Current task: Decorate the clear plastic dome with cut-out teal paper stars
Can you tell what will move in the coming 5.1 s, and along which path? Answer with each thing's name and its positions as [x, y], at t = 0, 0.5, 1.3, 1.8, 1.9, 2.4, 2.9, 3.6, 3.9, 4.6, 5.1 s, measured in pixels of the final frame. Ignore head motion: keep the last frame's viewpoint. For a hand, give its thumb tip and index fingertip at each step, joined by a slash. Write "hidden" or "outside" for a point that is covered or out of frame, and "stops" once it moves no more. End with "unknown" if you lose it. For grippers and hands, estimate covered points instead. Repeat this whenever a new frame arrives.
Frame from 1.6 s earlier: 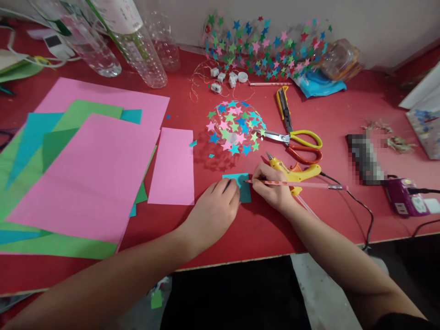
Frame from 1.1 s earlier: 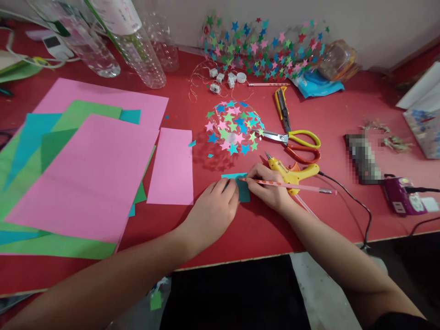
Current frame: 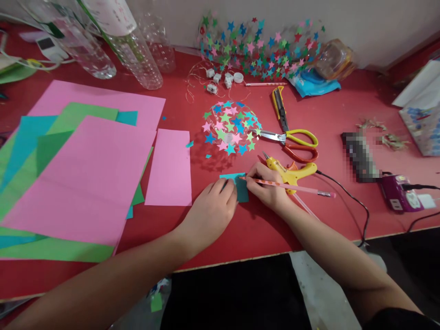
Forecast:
small teal paper piece: [239, 186] [239, 186] [239, 187] [239, 187] [239, 187] [238, 187] [235, 187] [243, 155] [245, 173] [246, 183] [241, 180]
pink patterned pencil: [289, 187] [294, 191] [288, 194] [287, 191] [287, 191] [278, 208] [275, 185] [235, 182] [229, 173] stops
left hand: [231, 201]/[235, 192] [232, 201]/[235, 190] [230, 200]/[234, 190] [230, 200]/[235, 189] [230, 200]/[235, 189] [234, 197]/[234, 179] [230, 189]/[233, 179] [240, 159]/[233, 152] [243, 174]/[233, 169] [243, 183]/[239, 186] [233, 179]/[228, 184]
right hand: [247, 179]/[251, 183] [250, 180]/[255, 183] [245, 185]/[249, 189] [246, 184]/[248, 187] [245, 184]/[248, 188] [251, 177]/[244, 179] [256, 181]/[243, 171] [236, 189]/[233, 177] [267, 180]/[264, 182] [298, 148]/[291, 138] [296, 147]/[290, 132]

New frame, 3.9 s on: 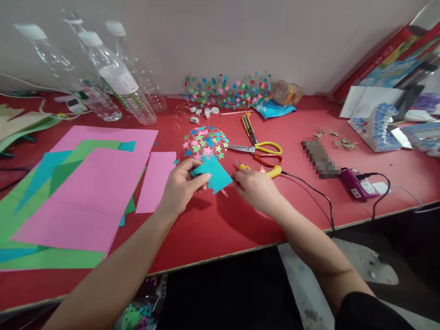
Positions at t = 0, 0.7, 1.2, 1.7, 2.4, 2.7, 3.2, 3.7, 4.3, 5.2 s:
small teal paper piece: [214, 174] [222, 187] [218, 185] [225, 179] [231, 187] [228, 192] [199, 167] [194, 168] stops
red and yellow handled scissors: [252, 150] [254, 149] [254, 147] [272, 126] [242, 163] [243, 163] [239, 177] [233, 184] [230, 184] [229, 186]
left hand: [212, 174]/[205, 172] [219, 187]/[216, 190] [212, 184]/[206, 188] [222, 181]/[217, 185] [232, 188]/[224, 198] [232, 190]/[226, 198] [197, 163]/[193, 174] [192, 162]/[192, 172] [192, 162]/[191, 177] [194, 164]/[194, 177]
right hand: [238, 181]/[237, 185] [267, 156]/[262, 150] [266, 155]/[260, 145] [271, 143]/[266, 141] [227, 184]/[240, 178] [228, 182]/[240, 176] [233, 192]/[246, 188] [231, 200]/[249, 198] [228, 197]/[248, 199] [226, 200]/[246, 200]

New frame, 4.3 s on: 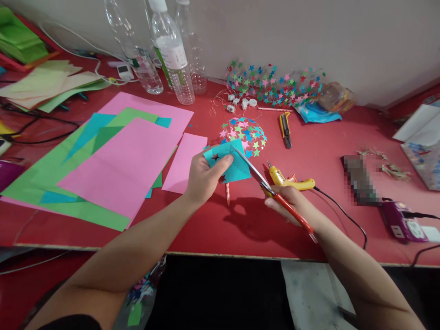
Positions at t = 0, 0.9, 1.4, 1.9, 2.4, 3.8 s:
small teal paper piece: [230, 161] [233, 162] [233, 163] [233, 162] [233, 163] [242, 167]

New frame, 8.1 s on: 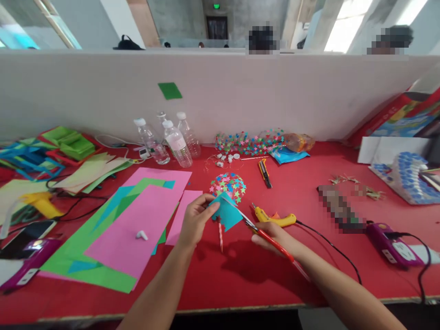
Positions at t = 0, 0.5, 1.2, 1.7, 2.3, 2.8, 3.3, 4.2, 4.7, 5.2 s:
small teal paper piece: [227, 211] [227, 215] [228, 213] [231, 211] [231, 209] [232, 211] [225, 207] [210, 207] stops
left hand: [219, 203]/[217, 204] [221, 206]/[220, 213] [221, 205]/[219, 215] [224, 205]/[222, 215] [224, 205]/[222, 216] [223, 207]/[221, 216] [222, 204]/[224, 206] [216, 201]/[219, 208] [216, 202]/[217, 210] [216, 204]/[214, 211]
right hand: [248, 240]/[263, 241] [251, 239]/[263, 246] [248, 239]/[260, 249] [247, 239]/[259, 249] [246, 238]/[257, 249] [247, 241]/[261, 246] [249, 238]/[263, 243] [247, 243]/[264, 245] [249, 241]/[262, 248] [248, 244]/[266, 244]

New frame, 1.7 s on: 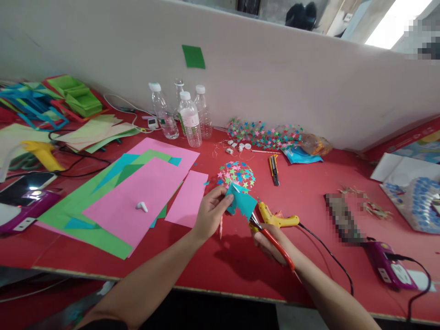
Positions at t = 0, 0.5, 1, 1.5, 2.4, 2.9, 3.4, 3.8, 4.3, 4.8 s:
small teal paper piece: [241, 202] [242, 200] [243, 202] [236, 196] [219, 193] [218, 193] [217, 193] [217, 193] [213, 189] [227, 202]
left hand: [236, 194]/[231, 204] [236, 195]/[231, 205] [235, 196]/[230, 205] [235, 193]/[234, 195] [227, 189]/[227, 196] [227, 190]/[226, 198] [226, 192]/[223, 198] [226, 191]/[224, 196] [219, 185]/[215, 188] [233, 196]/[226, 195]
right hand: [253, 233]/[260, 244] [252, 232]/[259, 244] [252, 235]/[262, 241] [254, 232]/[265, 239] [251, 236]/[266, 242] [254, 235]/[264, 244] [253, 237]/[269, 241] [252, 238]/[268, 240] [252, 248]/[264, 238] [255, 245]/[265, 238]

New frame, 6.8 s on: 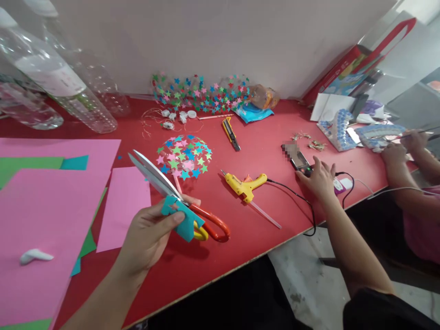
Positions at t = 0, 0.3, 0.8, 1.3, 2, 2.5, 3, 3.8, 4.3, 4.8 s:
small teal paper piece: [182, 218] [181, 217] [178, 221] [175, 220] [182, 220] [199, 237] [209, 205] [146, 191] [150, 196] [161, 198]
red and yellow handled scissors: [180, 199] [178, 198] [178, 203] [175, 202] [182, 201] [203, 215] [237, 172] [223, 207] [222, 205] hidden
black smartphone: [297, 158] [289, 142] stops
left hand: [186, 212]/[188, 207] [186, 211]/[185, 207] [182, 215]/[183, 210] [182, 211]/[182, 207] [185, 214]/[185, 212] [205, 232]/[205, 238] [214, 197]/[211, 199] [146, 176]/[145, 190] [154, 180]/[150, 191] [166, 187]/[167, 190]
right hand: [296, 172]/[312, 158] [290, 151]/[302, 143] [303, 154]/[302, 148] [289, 154]/[304, 142] [277, 161]/[271, 161] [210, 243]/[209, 228] [223, 199]/[228, 190] [223, 231]/[234, 222] [220, 222]/[233, 221] unknown

